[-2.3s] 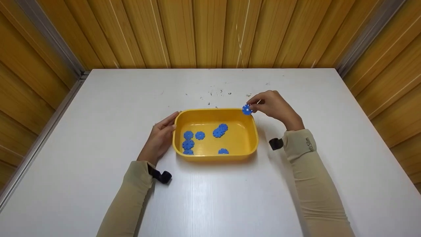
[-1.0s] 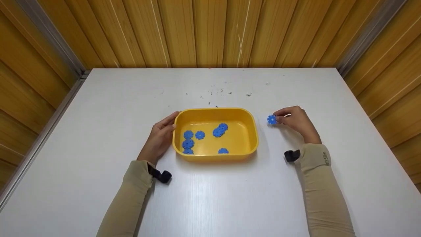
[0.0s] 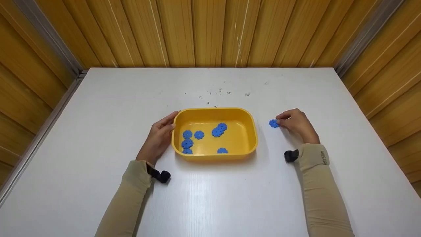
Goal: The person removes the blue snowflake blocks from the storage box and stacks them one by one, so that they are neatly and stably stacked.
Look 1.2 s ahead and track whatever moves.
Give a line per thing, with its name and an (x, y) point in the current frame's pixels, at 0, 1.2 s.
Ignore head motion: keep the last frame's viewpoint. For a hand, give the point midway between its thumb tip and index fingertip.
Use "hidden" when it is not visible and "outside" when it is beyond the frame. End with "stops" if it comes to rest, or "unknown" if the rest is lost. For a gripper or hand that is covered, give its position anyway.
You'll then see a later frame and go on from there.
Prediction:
right hand: (281, 123) (262, 110)

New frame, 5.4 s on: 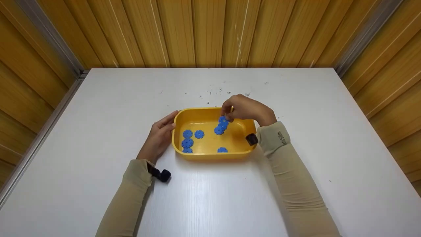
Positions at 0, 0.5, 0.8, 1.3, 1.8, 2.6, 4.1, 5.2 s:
blue snowflake block: (224, 121) (233, 117) (239, 115) (253, 113) (262, 116) (272, 120) stops
right hand: (228, 120) (239, 117) (244, 114) (258, 113) (269, 116) (278, 120) (281, 124) (273, 116)

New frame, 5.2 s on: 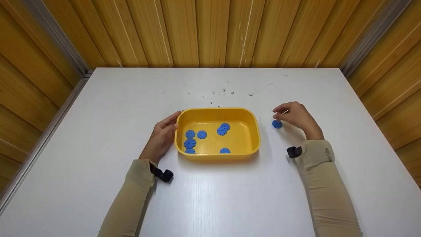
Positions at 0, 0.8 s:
right hand: (277, 116) (257, 110)

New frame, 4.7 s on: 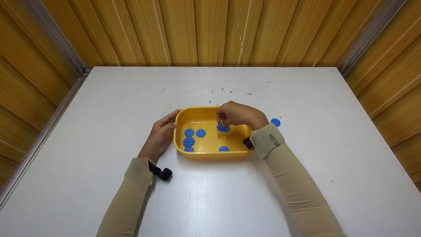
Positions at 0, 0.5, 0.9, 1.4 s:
blue snowflake block: (221, 127) (226, 122) (232, 118) (242, 116)
right hand: (224, 127) (230, 122) (236, 119) (247, 116)

